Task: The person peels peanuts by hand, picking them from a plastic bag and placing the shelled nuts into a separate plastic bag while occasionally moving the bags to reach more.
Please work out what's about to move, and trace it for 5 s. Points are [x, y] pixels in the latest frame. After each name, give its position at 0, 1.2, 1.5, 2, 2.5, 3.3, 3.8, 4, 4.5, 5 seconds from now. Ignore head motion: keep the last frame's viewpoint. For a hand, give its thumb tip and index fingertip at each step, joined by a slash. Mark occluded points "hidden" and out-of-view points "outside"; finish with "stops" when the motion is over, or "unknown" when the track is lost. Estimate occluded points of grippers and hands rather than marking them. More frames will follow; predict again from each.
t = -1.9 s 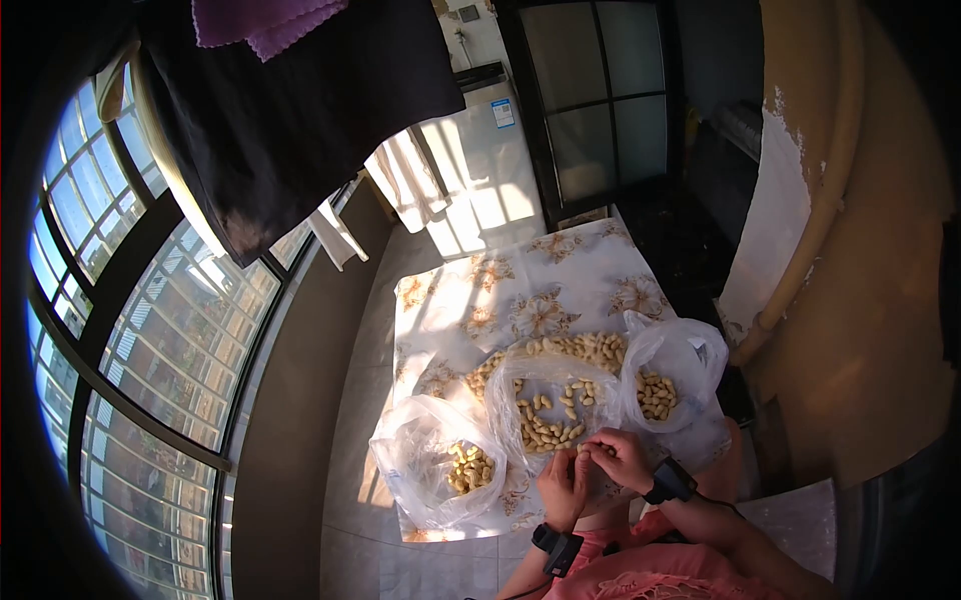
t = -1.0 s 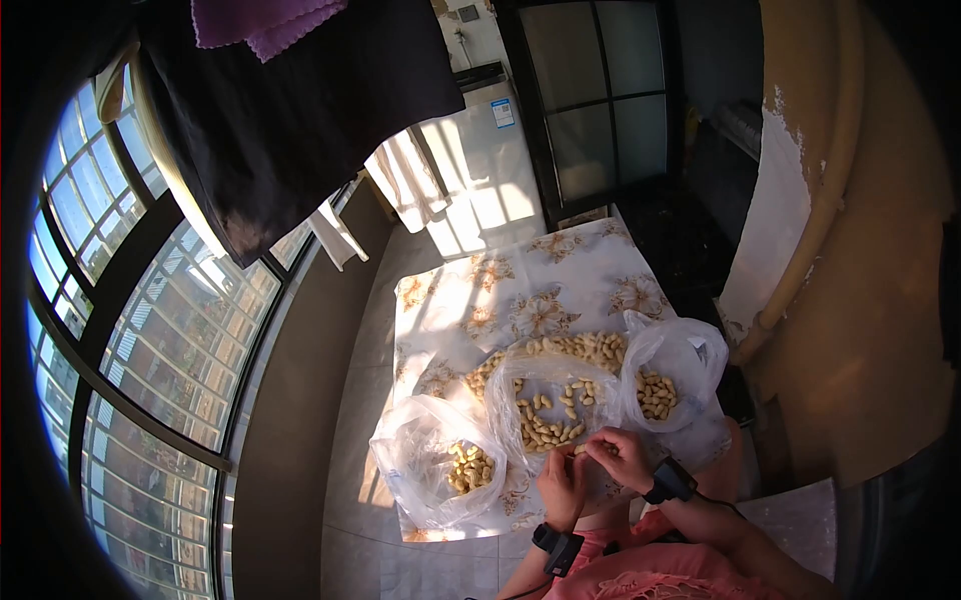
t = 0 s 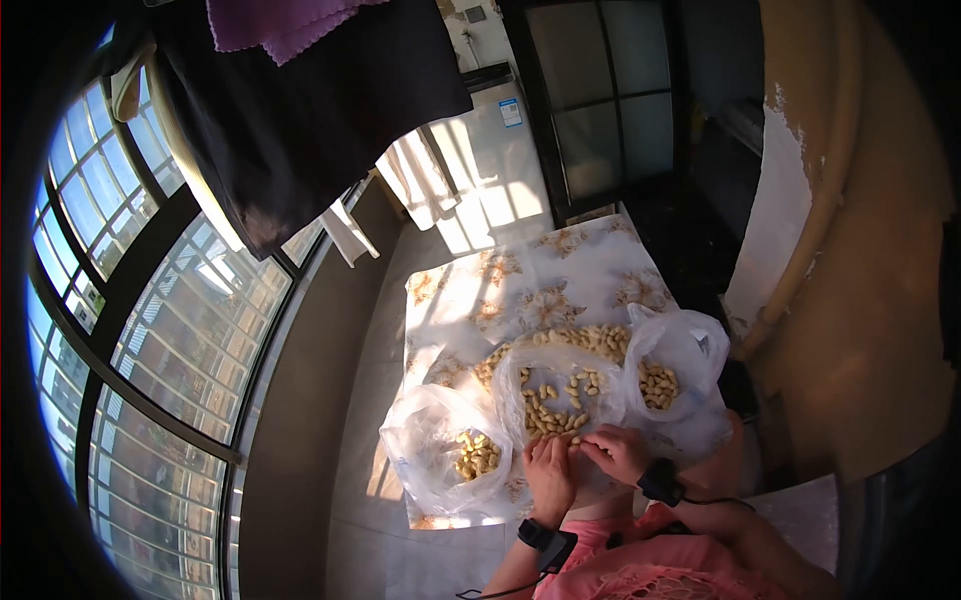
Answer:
peanut: hidden hidden hidden hidden [594, 434] [591, 435] [582, 437] [623, 408] hidden hidden
left hand: [573, 446]/[569, 438] [483, 454]/[472, 449] [559, 447]/[551, 436] [615, 449]/[606, 437] [596, 443]/[589, 441] [593, 441]/[590, 429] [588, 436]/[581, 430] [626, 414]/[622, 401] [656, 397]/[651, 373] [607, 448]/[592, 437]
right hand: [584, 445]/[585, 438] [607, 439]/[609, 433] [606, 438]/[608, 431] [621, 420]/[618, 419] [609, 428]/[603, 427] [601, 436]/[598, 431] [602, 437]/[598, 433] [606, 443]/[604, 437] [642, 463]/[635, 466] [631, 398]/[610, 403]

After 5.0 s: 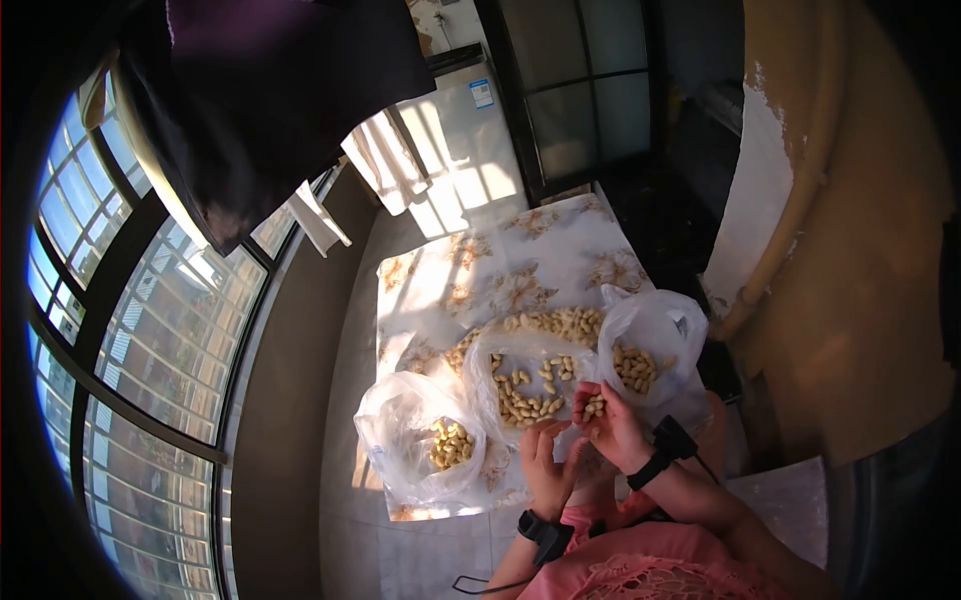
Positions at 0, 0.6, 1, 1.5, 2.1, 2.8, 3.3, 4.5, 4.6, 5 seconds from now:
handful of peanuts: [593, 408] [594, 416] [594, 418] [595, 428] stops
left hand: [581, 435]/[565, 424] [573, 433]/[568, 431] [563, 463]/[555, 459] [552, 460]/[548, 458] [555, 437]/[553, 434] [559, 438]/[555, 431] [558, 437]/[552, 432] [553, 435]/[548, 433] [556, 436]/[551, 433] [561, 437]/[553, 436]
right hand: [605, 382]/[583, 388] [600, 397]/[587, 393] [598, 401]/[587, 398] [588, 408]/[580, 407] [568, 425]/[556, 420] [567, 429]/[561, 427] [566, 431]/[562, 424] [566, 431]/[559, 423] [565, 432]/[558, 423] [564, 436]/[566, 430]

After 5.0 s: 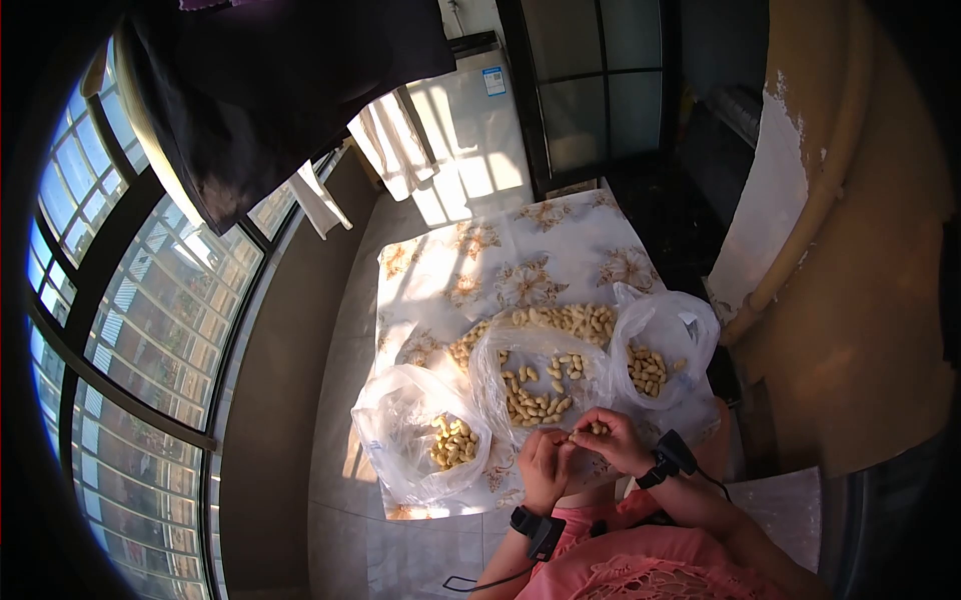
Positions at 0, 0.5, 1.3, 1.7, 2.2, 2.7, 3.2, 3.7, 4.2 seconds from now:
peanut: [571, 436] [569, 436] [568, 437] [571, 439] [571, 436] [573, 438] [566, 440] [447, 449] hidden
left hand: [572, 439]/[563, 438] [571, 438]/[563, 437] [567, 438]/[559, 439] [573, 443]/[564, 443] [569, 441]/[565, 444] [572, 439]/[563, 438] [565, 446]/[557, 446] [455, 451]/[440, 453] [591, 452]/[581, 438]
right hand: [574, 438]/[576, 432] [575, 436]/[573, 433] [576, 437]/[573, 433] [577, 434]/[576, 433] [577, 436]/[571, 431] [578, 433]/[578, 433] [582, 424]/[577, 430] [584, 424]/[579, 431] [592, 414]/[582, 424]

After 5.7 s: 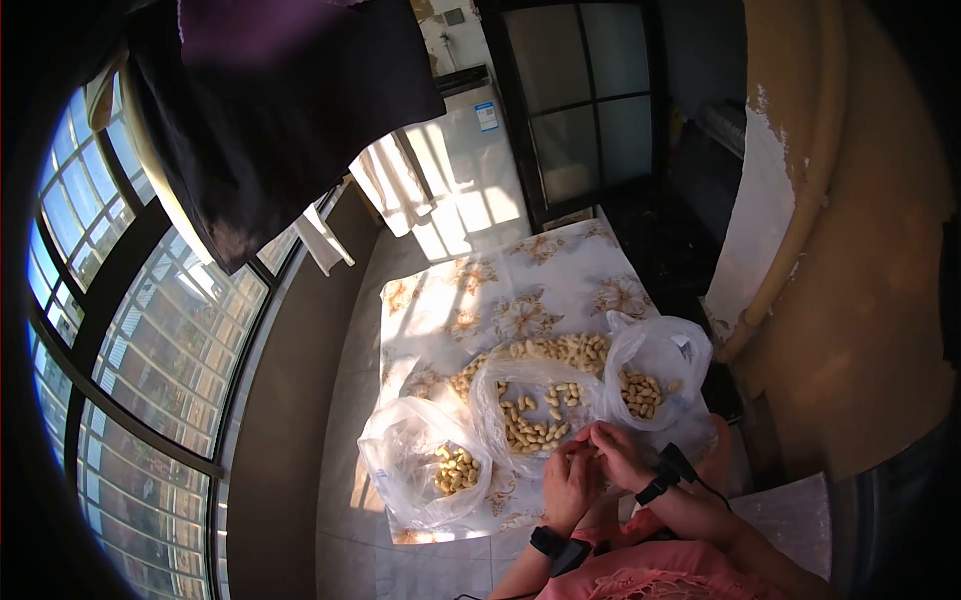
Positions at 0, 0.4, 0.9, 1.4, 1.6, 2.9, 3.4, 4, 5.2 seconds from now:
left hand: [594, 463]/[590, 448] [573, 465]/[569, 452] [570, 461]/[565, 453] [577, 460]/[570, 451] [579, 461]/[570, 452] [579, 459]/[566, 455] [573, 457]/[565, 455] [581, 459]/[568, 455] [569, 457]/[568, 459]
right hand: [596, 429]/[582, 439] [594, 432]/[580, 442] [581, 448]/[574, 448] [579, 450]/[574, 444] [580, 449]/[576, 445] [582, 447]/[574, 446] [578, 451]/[572, 447] stops

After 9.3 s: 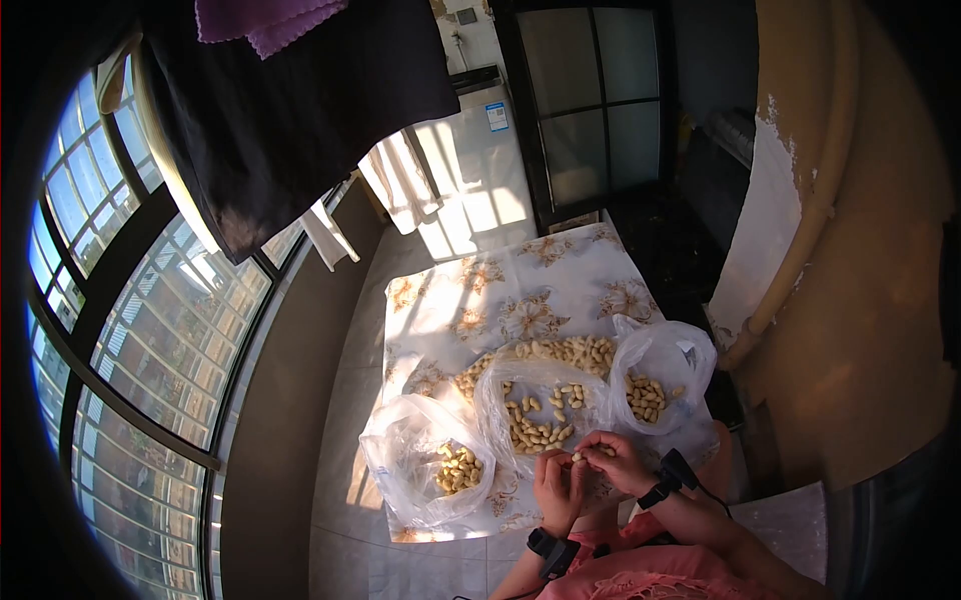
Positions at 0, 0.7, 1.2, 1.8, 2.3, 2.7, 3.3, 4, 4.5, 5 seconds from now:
peanut: [577, 457] [574, 464] [626, 446] hidden hidden hidden hidden hidden hidden hidden
left hand: [581, 461]/[571, 460] [581, 466]/[572, 464] [627, 453]/[617, 446] [639, 424]/[630, 407] [577, 447]/[569, 438] [563, 442]/[554, 428] [553, 450]/[543, 435] [562, 461]/[561, 452] [631, 443]/[633, 427] [640, 454]/[633, 430]
right hand: [583, 452]/[577, 450] [583, 451]/[577, 449] [586, 464]/[580, 452] [587, 456]/[585, 442] [610, 431]/[594, 436] [656, 374]/[647, 372] [628, 391]/[628, 378] [722, 369]/[728, 362] [707, 363]/[700, 367] [729, 367]/[725, 354]

